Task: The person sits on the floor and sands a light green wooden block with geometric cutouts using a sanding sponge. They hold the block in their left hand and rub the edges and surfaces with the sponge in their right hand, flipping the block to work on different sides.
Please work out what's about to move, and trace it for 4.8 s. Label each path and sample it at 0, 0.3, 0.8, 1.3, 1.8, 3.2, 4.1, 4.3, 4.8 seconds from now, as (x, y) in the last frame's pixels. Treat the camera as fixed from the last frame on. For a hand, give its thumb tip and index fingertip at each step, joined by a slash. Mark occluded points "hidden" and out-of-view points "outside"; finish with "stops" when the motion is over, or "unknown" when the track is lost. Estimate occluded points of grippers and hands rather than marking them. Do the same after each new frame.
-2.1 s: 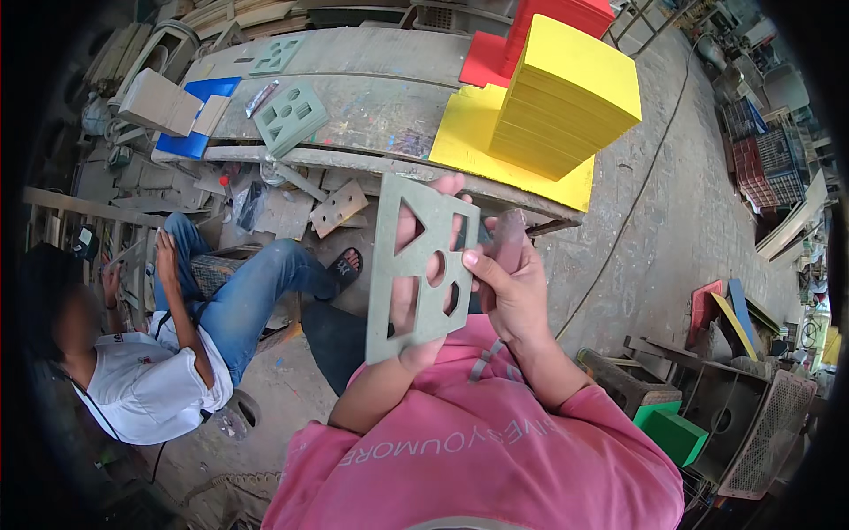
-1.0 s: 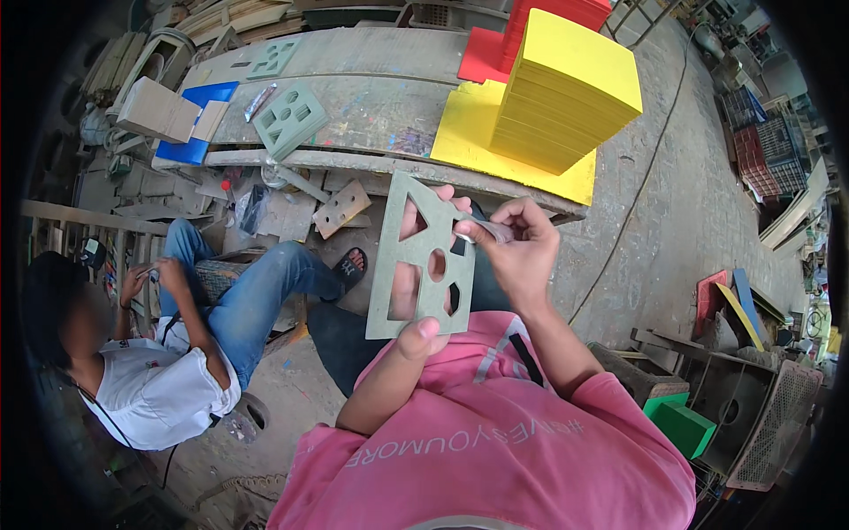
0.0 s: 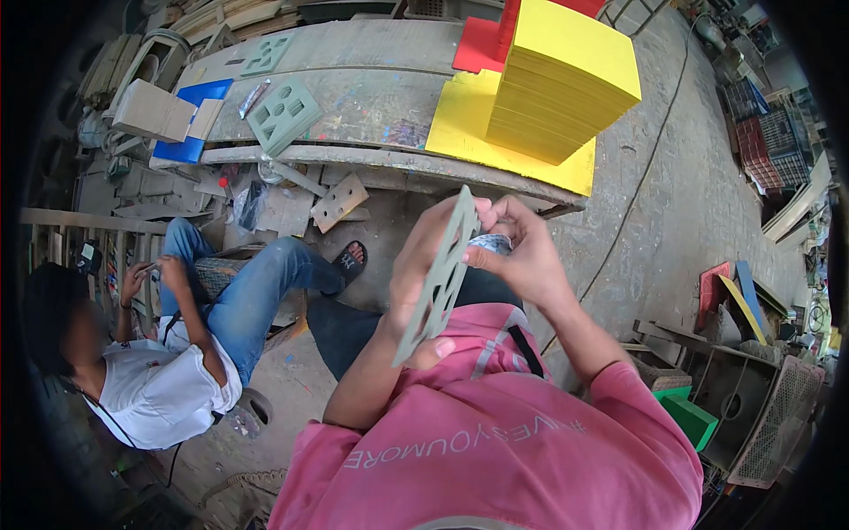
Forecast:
light green board with geometric cutouts: (439, 276) (445, 274) (416, 249) (414, 247) (421, 257) (418, 244) (426, 231) (441, 236) (443, 245)
folded maroon sandpaper with blue-white backing: (491, 244) (496, 247) (491, 221) (494, 227) (495, 243) (528, 237) (513, 261) (487, 273) (483, 267)
left hand: (452, 319)/(466, 203) (462, 309)/(471, 203) (405, 284)/(438, 178) (396, 272)/(440, 179) (413, 288)/(456, 191) (371, 240)/(458, 182) (406, 256)/(422, 144) (429, 259)/(444, 154) (433, 255)/(447, 175)
right hand: (458, 247)/(490, 219) (462, 251)/(496, 218) (465, 219)/(482, 174) (460, 242)/(486, 180) (464, 258)/(487, 197) (494, 250)/(504, 208) (482, 265)/(500, 247) (456, 271)/(493, 236) (451, 264)/(494, 223)

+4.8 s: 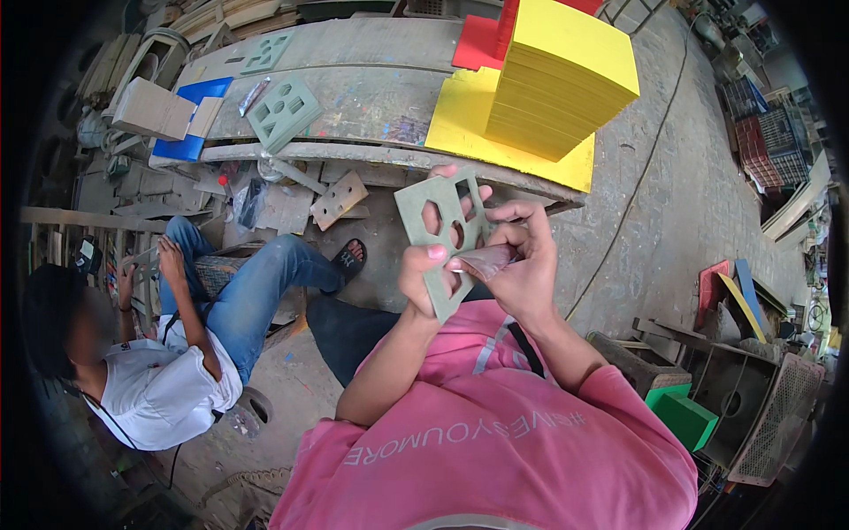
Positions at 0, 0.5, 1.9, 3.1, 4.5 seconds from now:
light green board with geometric cutouts: (446, 238) (454, 241) (466, 264) (483, 270) (450, 243)
folded maroon sandpaper with blue-white backing: (486, 261) (486, 267) (496, 270) (515, 274) (539, 240)
left hand: (436, 247)/(450, 169) (444, 244)/(464, 171) (462, 240)/(492, 220) (474, 261)/(527, 249) (401, 281)/(446, 151)
right hand: (454, 258)/(496, 218) (457, 278)/(490, 225) (466, 285)/(480, 201) (510, 272)/(468, 183) (485, 264)/(516, 153)

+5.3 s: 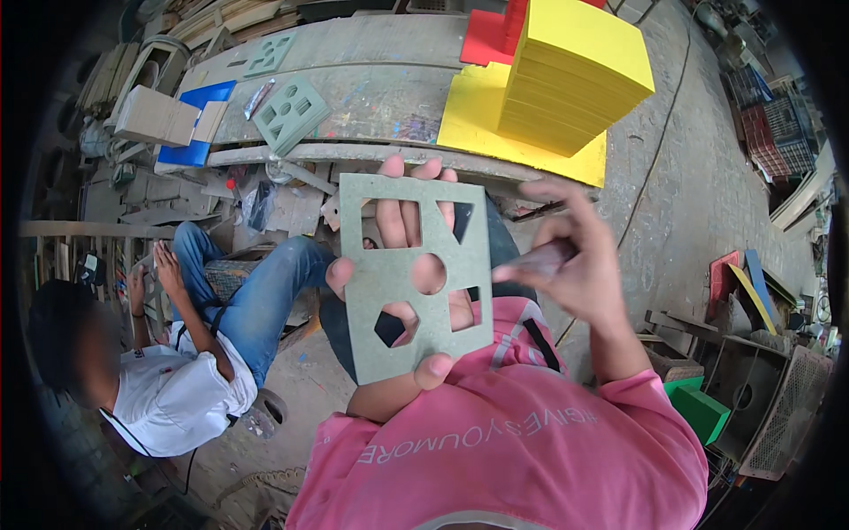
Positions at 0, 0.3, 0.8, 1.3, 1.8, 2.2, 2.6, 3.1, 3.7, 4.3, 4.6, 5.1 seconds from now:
light green board with geometric cutouts: (414, 273) (424, 274) (454, 322) (471, 301) (467, 307) (468, 310) (467, 309) (463, 305) (428, 270) (431, 268) (438, 273) (437, 284)
folded maroon sandpaper with blue-white backing: (540, 261) (561, 249) (519, 232) (519, 228) (517, 236) (522, 269) (518, 237) (516, 249) (523, 238) (525, 247) (529, 251) (534, 264)
left hand: (320, 273)/(386, 162) (318, 288)/(389, 164) (391, 364)/(411, 199) (436, 349)/(438, 189) (433, 333)/(441, 184) (432, 337)/(447, 188) (439, 347)/(449, 187) (415, 326)/(431, 187) (410, 360)/(381, 184) (407, 353)/(391, 194) (403, 326)/(402, 198) (420, 390)/(393, 200)
right hand: (501, 273)/(528, 191) (518, 247)/(541, 200) (484, 225)/(515, 188) (497, 217)/(525, 188) (493, 235)/(524, 201) (484, 264)/(520, 226) (494, 225)/(530, 194) (485, 240)/(533, 203) (485, 236)/(526, 187) (494, 237)/(530, 197) (499, 245)/(535, 202) (502, 259)/(540, 217)

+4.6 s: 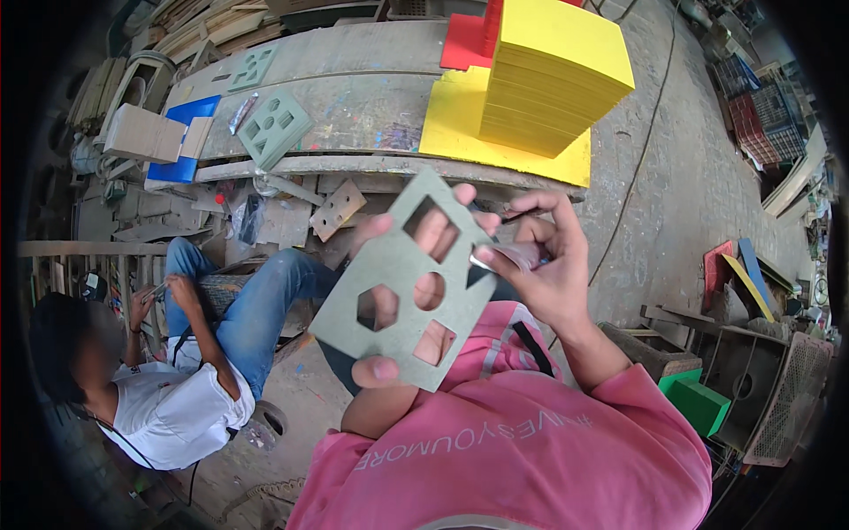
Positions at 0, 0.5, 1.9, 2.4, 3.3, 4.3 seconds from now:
light green board with geometric cutouts: (411, 286) (412, 296) (405, 218) (427, 231) (453, 246) (440, 269)
folded maroon sandpaper with blue-white backing: (511, 257) (516, 271) (525, 251) (510, 281) (513, 289) (508, 309)
left hand: (379, 338)/(375, 213) (400, 400)/(368, 215) (348, 289)/(353, 169) (397, 251)/(458, 159) (460, 290)/(471, 183) (470, 366)/(445, 178)
right hand: (480, 252)/(515, 208) (484, 267)/(521, 223) (483, 272)/(489, 268) (478, 276)/(507, 228) (476, 288)/(511, 239) (468, 315)/(513, 259)

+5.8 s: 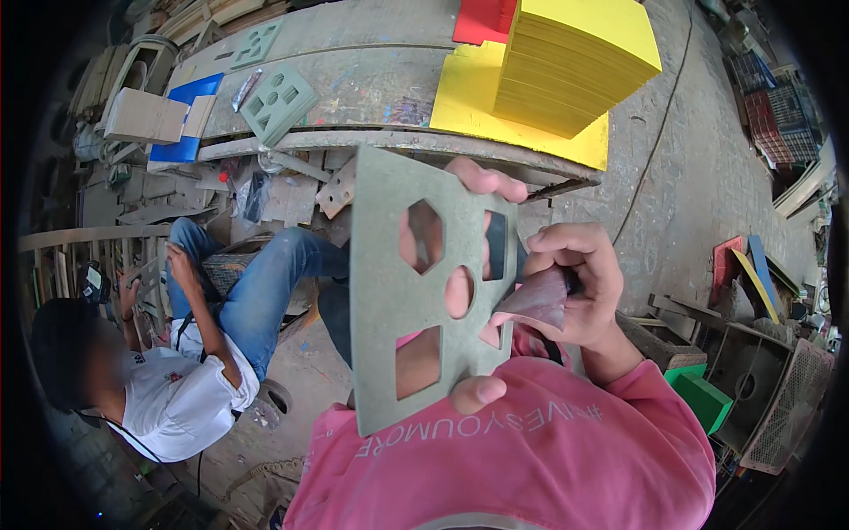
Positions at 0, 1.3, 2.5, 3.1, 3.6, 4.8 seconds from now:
light green board with geometric cutouts: (440, 289) (444, 263) (445, 237) (417, 240) (417, 247) (431, 244)
folded maroon sandpaper with blue-white backing: (536, 299) (532, 300) (558, 187) (552, 235) (539, 259) (536, 283)
left hand: (482, 300)/(379, 163) (470, 311)/(428, 145) (406, 266)/(452, 157) (423, 338)/(406, 137) (457, 338)/(401, 139) (444, 322)/(440, 146)
right hand: (490, 315)/(530, 239) (492, 311)/(522, 243) (500, 258)/(549, 164) (559, 261)/(545, 235) (556, 284)/(513, 264) (552, 296)/(523, 274)

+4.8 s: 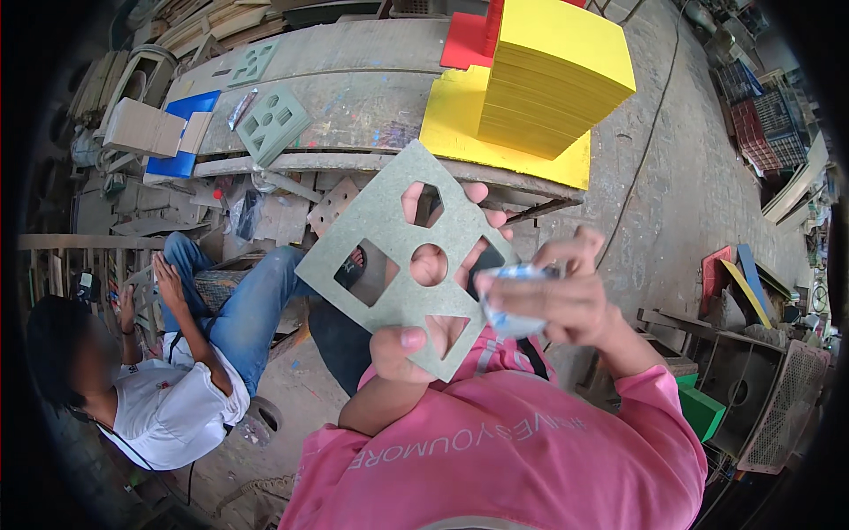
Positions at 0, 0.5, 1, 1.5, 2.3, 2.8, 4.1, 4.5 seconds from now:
light green board with geometric cutouts: (413, 262) (410, 266) (403, 266) (407, 258) (403, 235) (426, 234) (428, 238) (417, 234)
folded maroon sandpaper with blue-white backing: (515, 299) (512, 302) (511, 298) (603, 219) (512, 303) (489, 319) (512, 307) (512, 311)
left hand: (422, 332)/(423, 173) (425, 341)/(418, 175) (431, 348)/(406, 178) (410, 318)/(419, 166) (363, 303)/(393, 156) (390, 267)/(430, 154) (447, 284)/(412, 159) (433, 287)/(398, 160)
right hand: (530, 312)/(503, 292) (532, 306)/(495, 292) (525, 312)/(486, 299) (576, 237)/(570, 184) (514, 299)/(499, 287) (506, 327)/(470, 314) (538, 309)/(490, 308) (529, 315)/(484, 313)

